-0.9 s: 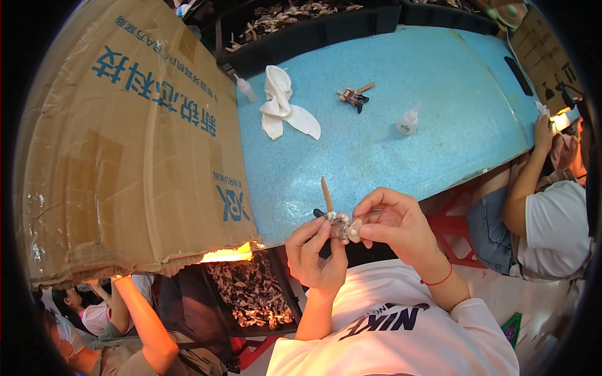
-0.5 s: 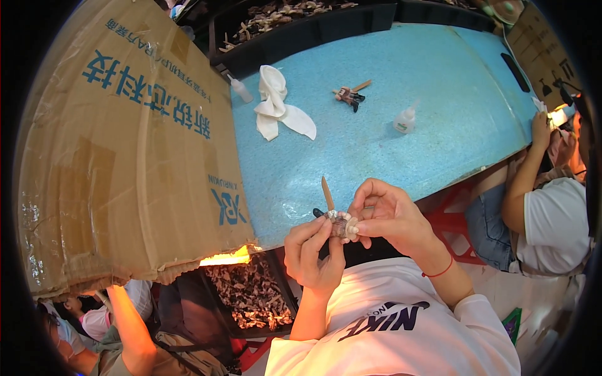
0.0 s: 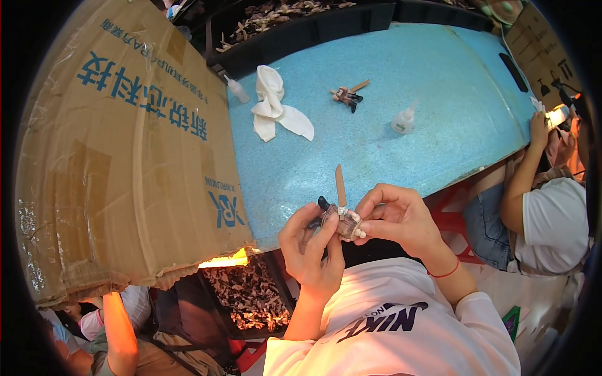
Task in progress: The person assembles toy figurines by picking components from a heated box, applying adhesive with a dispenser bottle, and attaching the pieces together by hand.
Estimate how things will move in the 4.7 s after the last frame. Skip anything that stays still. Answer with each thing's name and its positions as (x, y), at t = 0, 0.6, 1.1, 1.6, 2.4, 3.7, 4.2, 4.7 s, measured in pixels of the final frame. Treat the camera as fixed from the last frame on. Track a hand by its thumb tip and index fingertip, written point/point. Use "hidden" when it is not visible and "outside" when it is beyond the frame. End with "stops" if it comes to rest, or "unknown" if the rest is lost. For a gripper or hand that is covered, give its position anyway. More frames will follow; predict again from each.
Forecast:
toy figurine with sword: (343, 224) (363, 227) (369, 231) (363, 230) (363, 219) (383, 233) (386, 238) (382, 226)
left hand: (331, 228)/(332, 214) (362, 244)/(358, 214) (369, 243)/(369, 214) (360, 243)/(361, 214) (331, 227)/(360, 206) (391, 251)/(376, 210) (382, 257)/(384, 221) (380, 246)/(372, 214)
right hand: (362, 229)/(362, 218) (382, 240)/(381, 223) (382, 243)/(382, 190) (377, 240)/(374, 186) (374, 234)/(384, 202) (405, 251)/(418, 166) (400, 253)/(391, 192) (390, 237)/(379, 186)

